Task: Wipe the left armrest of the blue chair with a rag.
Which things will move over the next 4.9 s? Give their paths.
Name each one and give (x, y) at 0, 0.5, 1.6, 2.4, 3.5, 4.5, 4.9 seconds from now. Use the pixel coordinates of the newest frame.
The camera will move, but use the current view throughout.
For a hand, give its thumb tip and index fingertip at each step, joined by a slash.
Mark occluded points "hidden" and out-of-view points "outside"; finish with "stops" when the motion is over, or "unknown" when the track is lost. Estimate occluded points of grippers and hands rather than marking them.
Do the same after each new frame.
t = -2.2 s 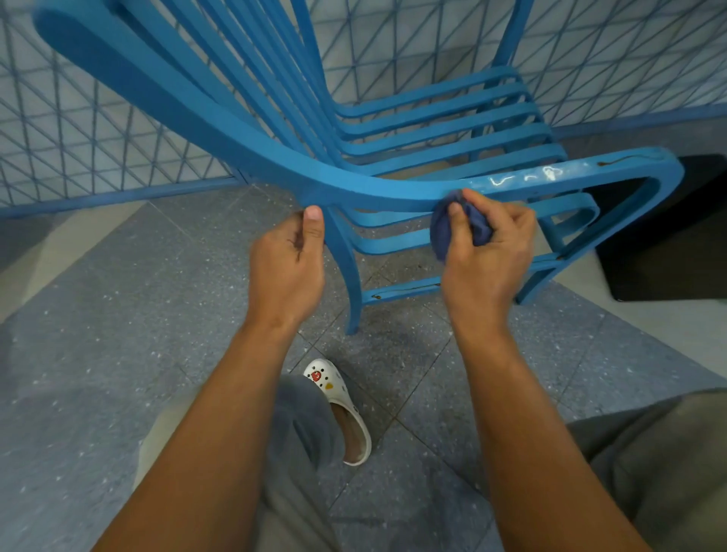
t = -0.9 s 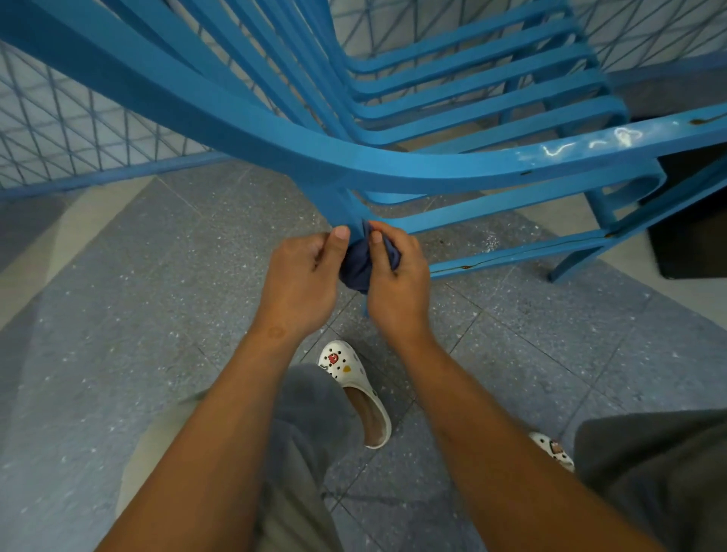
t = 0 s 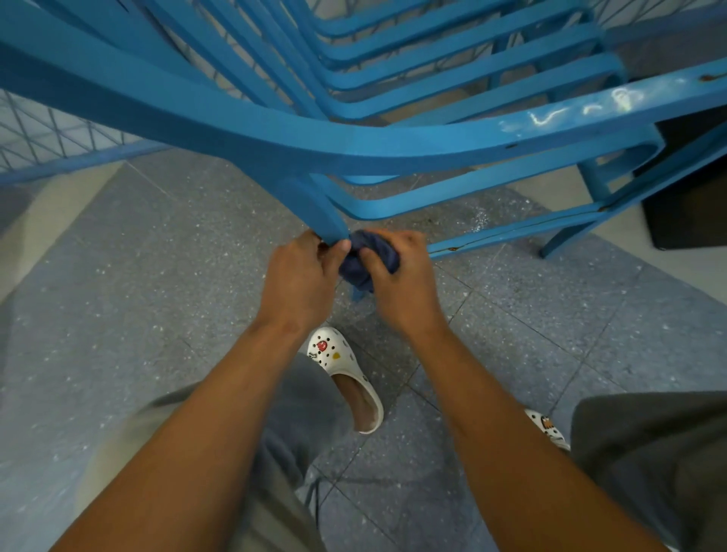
dark blue rag: (367, 258) (356, 263) (356, 283) (389, 261) (377, 269) (418, 270) (446, 272)
left hand: (342, 238)/(332, 253) (343, 237)/(336, 260) (346, 255)/(342, 262) (349, 254)/(344, 263) (348, 253)/(343, 265) (355, 252)/(353, 276) (407, 290)/(398, 311)
right hand: (366, 250)/(367, 237) (367, 254)/(360, 239) (363, 270)/(359, 274) (395, 250)/(389, 252) (378, 276)/(379, 262) (427, 258)/(426, 256) (455, 258)/(450, 251)

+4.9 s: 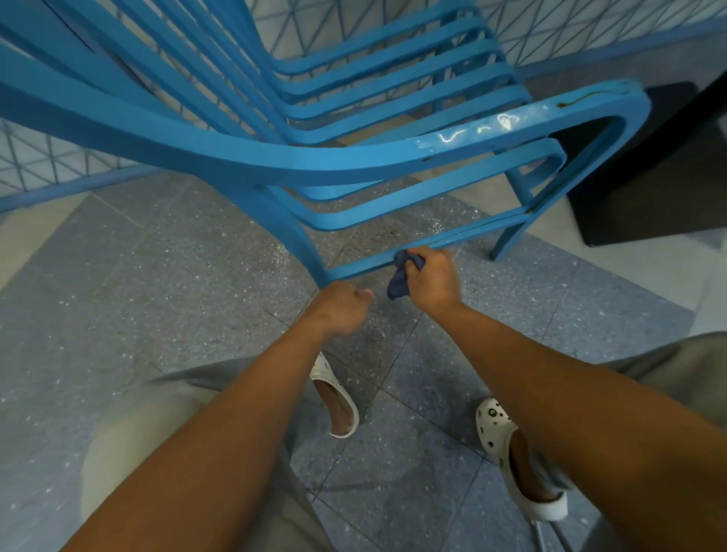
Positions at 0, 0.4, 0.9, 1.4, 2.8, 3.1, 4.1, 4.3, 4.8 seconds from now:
dark blue rag: (402, 273) (417, 302) (431, 289) (413, 254) (413, 255) (434, 249) (444, 247) (457, 242) (482, 253)
left hand: (366, 289)/(361, 310) (400, 279)/(415, 285) (429, 287)/(431, 268) (410, 251)/(406, 248) (411, 256)/(410, 236) (436, 248)/(433, 235) (441, 248)/(442, 235) (454, 241)/(453, 232) (468, 251)/(480, 227)
right hand: (408, 260)/(404, 255) (417, 292)/(413, 283) (454, 301)/(425, 280) (470, 260)/(464, 232) (553, 120)/(551, 108) (554, 120)/(548, 113) (554, 118)/(547, 114) (553, 119)/(550, 109) (510, 213)/(495, 216)

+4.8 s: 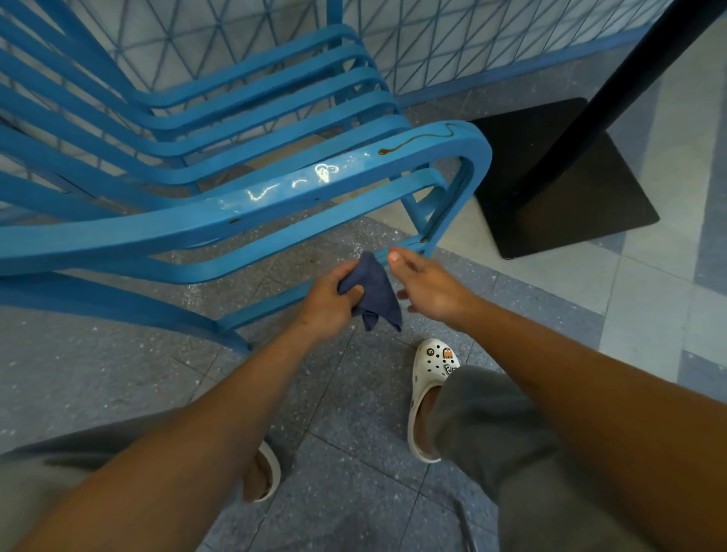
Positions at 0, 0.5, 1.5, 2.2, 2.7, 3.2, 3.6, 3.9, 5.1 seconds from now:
dark blue rag: (371, 291) (382, 270) (291, 294) (320, 282) (365, 268) (403, 257) (404, 261) (405, 264) (412, 247)
left hand: (357, 291)/(367, 264) (309, 288)/(315, 263) (252, 328)/(241, 288) (252, 351)/(241, 310) (308, 309)/(304, 276) (335, 281)/(337, 263) stops
right hand: (385, 253)/(377, 254) (386, 261)/(389, 261) (291, 288)/(286, 287) (322, 273)/(320, 271) (370, 263)/(373, 266) (409, 244)/(416, 259) (407, 244)/(413, 263) (416, 249)/(419, 266) (425, 228)/(423, 243)

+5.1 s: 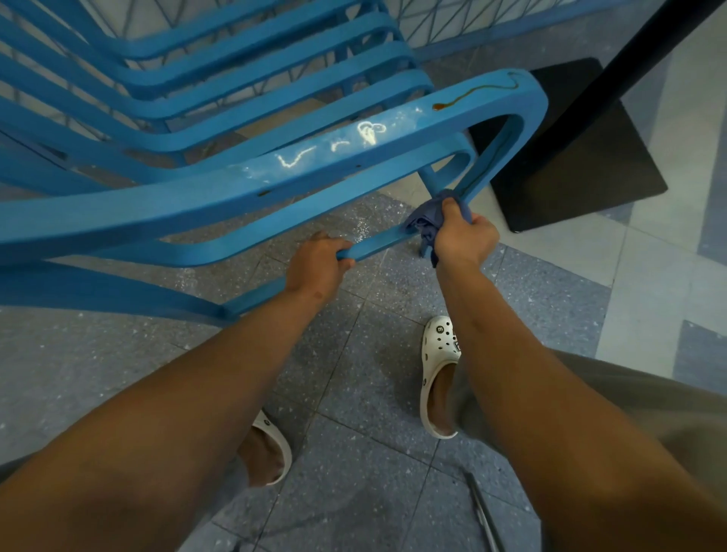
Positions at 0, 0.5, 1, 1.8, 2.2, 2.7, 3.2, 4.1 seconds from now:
dark blue rag: (433, 221) (440, 217) (425, 233) (441, 218) (464, 190) (491, 177) (459, 204) (466, 164)
left hand: (352, 260)/(347, 241) (350, 259)/(349, 240) (350, 258)/(349, 247) (374, 253)/(363, 237) (397, 219)/(388, 178) (478, 232)/(484, 184) (419, 125)/(423, 43) (418, 135)/(417, 51)
right hand: (448, 200)/(445, 217) (454, 196)/(454, 211) (438, 209)/(439, 231) (465, 191)/(459, 213) (495, 167)/(484, 187) (514, 143)/(505, 165) (482, 180)/(489, 211) (504, 130)/(499, 159)

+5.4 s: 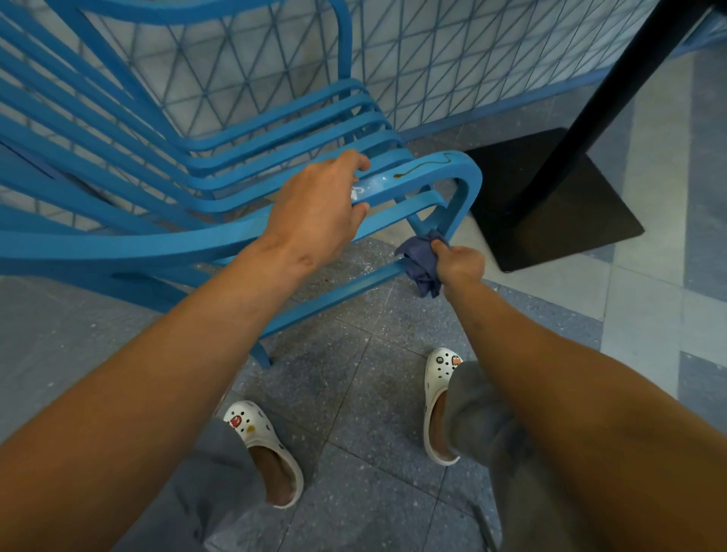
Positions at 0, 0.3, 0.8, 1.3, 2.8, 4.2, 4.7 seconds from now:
dark blue rag: (421, 261) (455, 249) (465, 186) (315, 238) (320, 222) (315, 262) (311, 216)
left hand: (366, 201)/(362, 158) (365, 202)/(368, 150) (355, 219)/(348, 150) (164, 275)/(142, 209) (162, 258)/(179, 229) (322, 272)/(299, 233) (306, 209)/(316, 182)
right hand: (436, 239)/(438, 261) (461, 224)/(453, 227) (471, 165)/(469, 151) (307, 228)/(316, 215) (322, 190)/(321, 196) (333, 230)/(317, 220) (386, 207)/(379, 191)

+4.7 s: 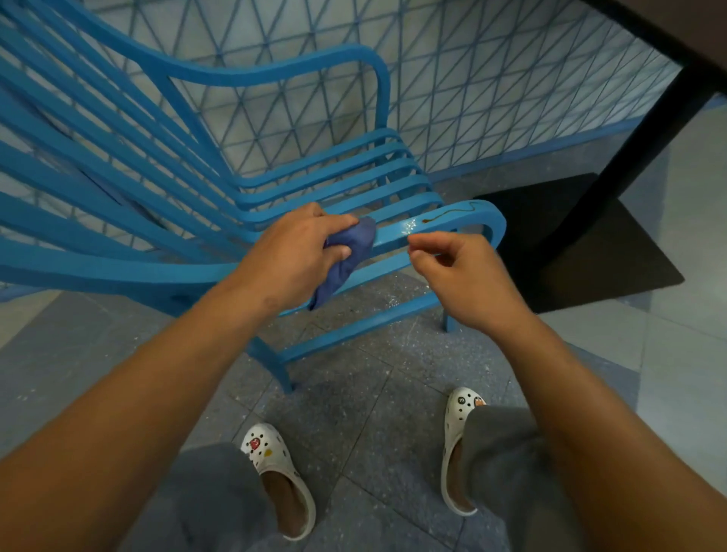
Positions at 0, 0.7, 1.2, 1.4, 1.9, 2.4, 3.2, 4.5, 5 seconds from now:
dark blue rag: (345, 255) (376, 250) (392, 264) (403, 279) (392, 243) (383, 244) (445, 303) (409, 334) (405, 243)
left hand: (342, 249)/(352, 225) (381, 243)/(385, 225) (398, 243)/(395, 241) (394, 261)/(406, 249) (363, 249)/(367, 211) (338, 255)/(336, 206) (383, 335)/(390, 308) (350, 342)/(359, 312) (333, 252)/(327, 229)
right hand: (414, 250)/(408, 235) (448, 257)/(442, 240) (439, 244)/(425, 237) (426, 252)/(401, 248) (382, 240)/(384, 219) (374, 244)/(373, 232) (443, 299)/(447, 285) (399, 320)/(386, 321) (399, 244)/(392, 219)

